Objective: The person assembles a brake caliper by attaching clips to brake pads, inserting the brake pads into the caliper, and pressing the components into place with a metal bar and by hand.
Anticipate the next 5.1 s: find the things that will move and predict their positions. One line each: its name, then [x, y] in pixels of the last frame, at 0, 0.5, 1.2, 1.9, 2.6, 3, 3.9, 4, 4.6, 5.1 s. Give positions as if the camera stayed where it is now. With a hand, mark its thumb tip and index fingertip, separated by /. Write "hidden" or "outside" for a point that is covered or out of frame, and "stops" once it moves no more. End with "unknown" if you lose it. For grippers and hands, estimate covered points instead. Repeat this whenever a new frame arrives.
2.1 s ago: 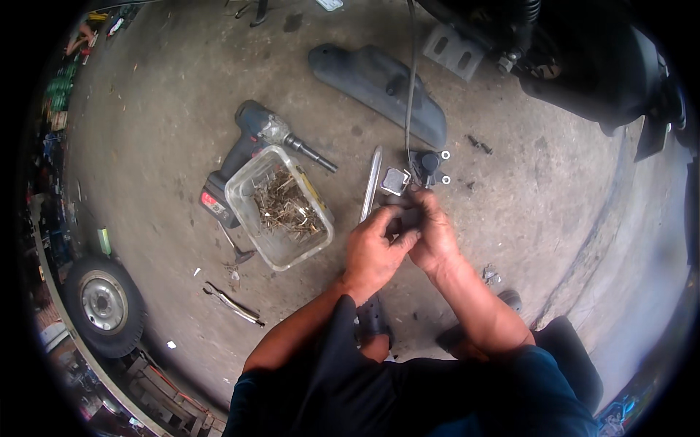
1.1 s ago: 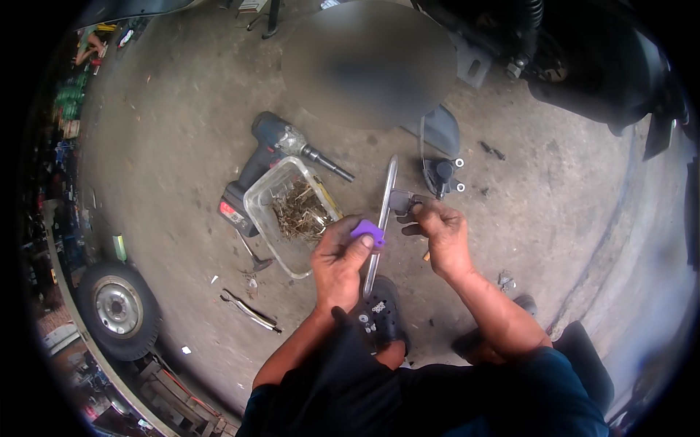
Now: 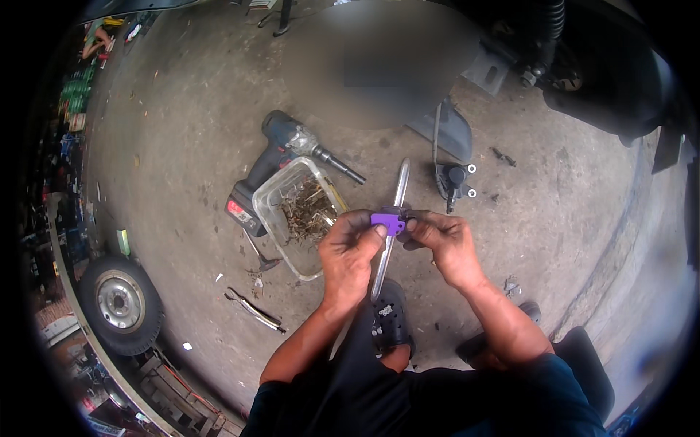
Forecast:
purple brake pad: [387, 224] [389, 226] [391, 228] [390, 234] [394, 234] [399, 235] [403, 258] [404, 256] [418, 247] [404, 243]
left hand: [380, 227]/[378, 216] [379, 229]/[380, 223] [384, 231]/[380, 223] [385, 238]/[382, 227] [389, 239]/[389, 222] [393, 243]/[395, 216] [402, 269]/[404, 236] [400, 266]/[403, 239] [409, 255]/[405, 239] [399, 243]/[399, 233]
right hand: [412, 223]/[403, 217] [409, 225]/[399, 223] [402, 231]/[393, 231] [411, 234]/[400, 231] [401, 246]/[395, 236] [406, 235]/[403, 229] [412, 259]/[413, 251] [413, 264]/[416, 253] [422, 261]/[420, 247] [404, 265]/[413, 229]

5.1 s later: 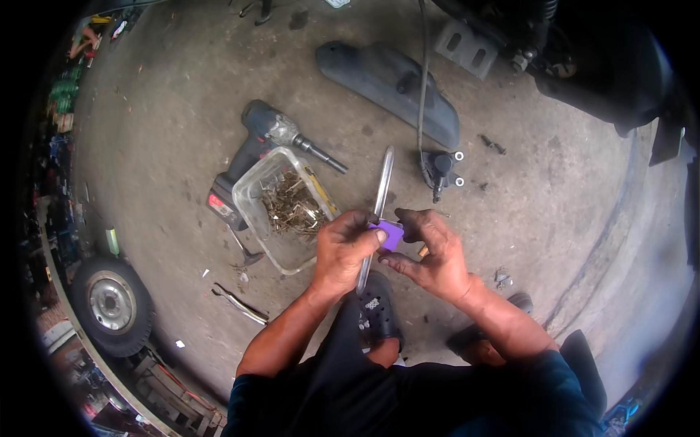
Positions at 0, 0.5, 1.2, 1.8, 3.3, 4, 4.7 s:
purple brake pad: [388, 235] [385, 238] [379, 249] [368, 237] [488, 204] [455, 205] [460, 208]
brake pad with metal clip: hidden hidden hidden hidden [491, 194] [458, 195] hidden
black brake caliper: [441, 168] [441, 168] [441, 168] [446, 196] [498, 200] [466, 195] [477, 193]
left hand: [383, 234]/[383, 224] [376, 235]/[380, 226] [375, 250]/[376, 239] [365, 241]/[363, 222] [463, 207]/[490, 187] [440, 210]/[457, 189] [442, 225]/[469, 205]
right hand: [389, 257]/[398, 220] [384, 257]/[392, 226] [420, 241]/[420, 201] [474, 207]/[441, 164] [537, 170]/[473, 166] [493, 172]/[455, 156] [470, 221]/[464, 162]

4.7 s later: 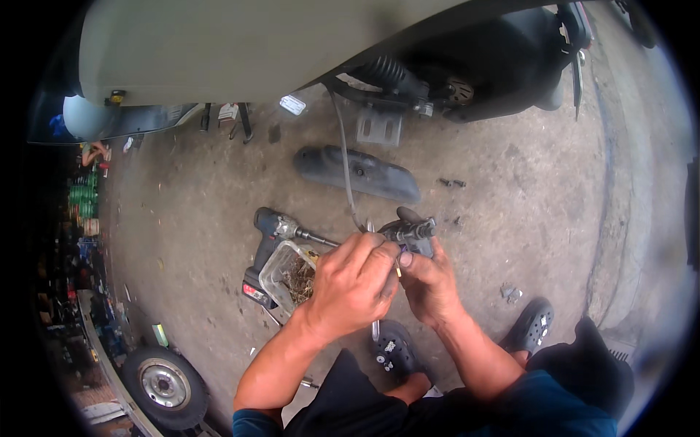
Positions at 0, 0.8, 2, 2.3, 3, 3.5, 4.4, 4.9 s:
purple brake pad: [388, 251] [395, 251] [398, 253] [397, 253] [389, 249] [391, 231] [389, 235] [388, 236]
brake pad with metal clip: hidden hidden [396, 247] [394, 242] [391, 233] [388, 225] hidden hidden
black brake caliper: [409, 235] [413, 229] [407, 231] [407, 230] [397, 231] [400, 216] stops
left hand: [387, 266]/[394, 247] [389, 266]/[385, 242] [381, 271]/[384, 251] [386, 268]/[384, 249] [382, 265]/[386, 245] [384, 249]/[383, 222] [374, 245]/[383, 228] [377, 249]/[379, 229]
right hand: [402, 257]/[404, 214] [415, 239]/[403, 209] [418, 241]/[402, 207] [414, 245]/[399, 208] [422, 222]/[393, 205] [430, 201]/[392, 206] [421, 206]/[391, 206] [416, 211]/[391, 211]

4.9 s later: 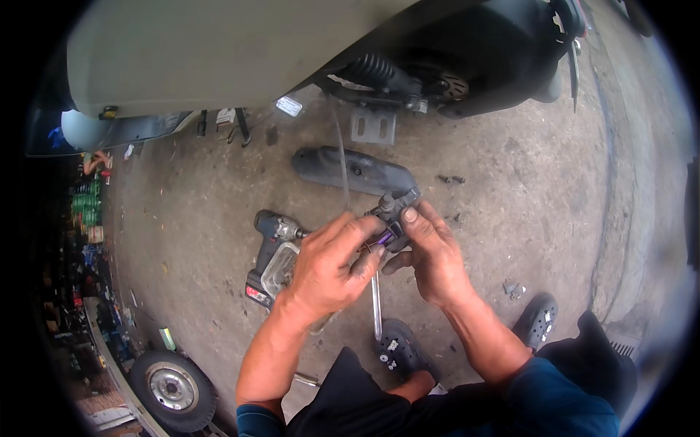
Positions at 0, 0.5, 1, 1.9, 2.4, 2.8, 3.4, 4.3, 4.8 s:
purple brake pad: [384, 237] [388, 240] [389, 230] [354, 237] hidden hidden hidden hidden hidden
black brake caliper: [394, 219] [393, 224] [392, 220] [370, 222] [309, 170] [281, 174] [301, 199] [310, 219] [366, 197]
left hand: [374, 251]/[375, 231] [380, 253]/[379, 231] [376, 250]/[376, 231] [379, 265]/[338, 224] [283, 195]/[277, 167] [237, 170]/[259, 160] [258, 189]/[273, 179] [277, 196]/[286, 182] [407, 259]/[403, 248]
right hand: [411, 212]/[388, 211] [415, 209]/[389, 212] [418, 204]/[387, 207] [414, 192]/[374, 194] [331, 125]/[327, 123] [283, 116]/[270, 132] [324, 158]/[295, 165] [304, 218]/[313, 169] [361, 145]/[356, 150]

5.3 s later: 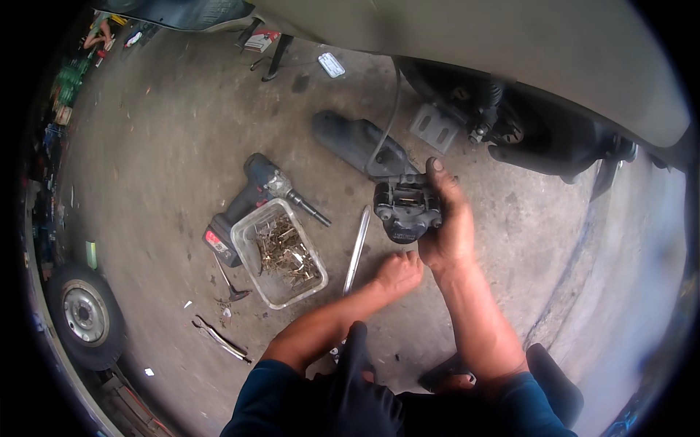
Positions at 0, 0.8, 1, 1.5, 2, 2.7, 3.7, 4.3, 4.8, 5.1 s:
black brake caliper: [407, 208] [358, 246] [370, 253] [386, 252] [391, 252] [382, 252] [382, 250] [381, 253] [383, 249] [390, 249]
small metal retaining pin: hidden hidden hidden [355, 233] [373, 242] [363, 243] hidden hidden hidden hidden
left hand: [410, 272]/[408, 267] [342, 217]/[354, 213] [344, 216]/[352, 210] [342, 234]/[343, 225] [364, 251]/[364, 239] [354, 251]/[352, 241] [368, 250]/[366, 242] [367, 257]/[369, 245] [372, 256]/[372, 243] [380, 249]/[377, 244]
right hand: [438, 164]/[418, 171] [374, 288]/[388, 225] [401, 235]/[371, 230] [397, 233]/[381, 228] [408, 239]/[389, 226] [400, 229]/[380, 226] [395, 239]/[389, 227] [392, 238]/[386, 228] [395, 236]/[387, 226] [400, 235]/[392, 225]

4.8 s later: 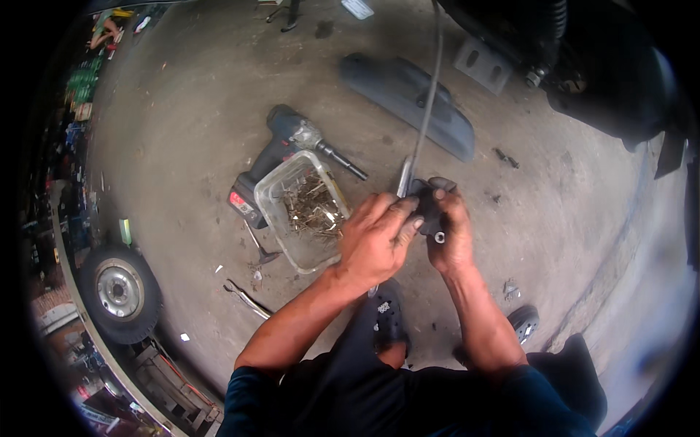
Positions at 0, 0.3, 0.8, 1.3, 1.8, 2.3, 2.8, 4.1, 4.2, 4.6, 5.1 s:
black brake caliper: [427, 209] [435, 208] [454, 204] [438, 199] [428, 207] [423, 207] [424, 205] [421, 204] [422, 209] [427, 202] [431, 206]
long metal bar: [405, 178] [405, 178] [405, 178] [405, 178] [391, 231] [360, 244] [359, 244] [372, 251] [351, 243] [373, 246] [362, 247]
left hand: [414, 216]/[413, 201] [423, 208]/[420, 203] [430, 206]/[429, 195] [409, 229]/[405, 213] [382, 282]/[372, 260] [336, 307]/[323, 288] [334, 310]/[322, 290] [331, 312]/[329, 296] [330, 314]/[329, 298] [330, 314]/[327, 296] [335, 310]/[332, 297]
right hand: [442, 193]/[432, 181] [447, 192]/[438, 180] [465, 180]/[445, 176] [453, 174]/[433, 170] [446, 181]/[428, 181] [444, 173]/[425, 179] [444, 173]/[426, 177] [443, 175]/[424, 176] [441, 175]/[422, 177] [444, 175]/[425, 178] [449, 175]/[430, 176]

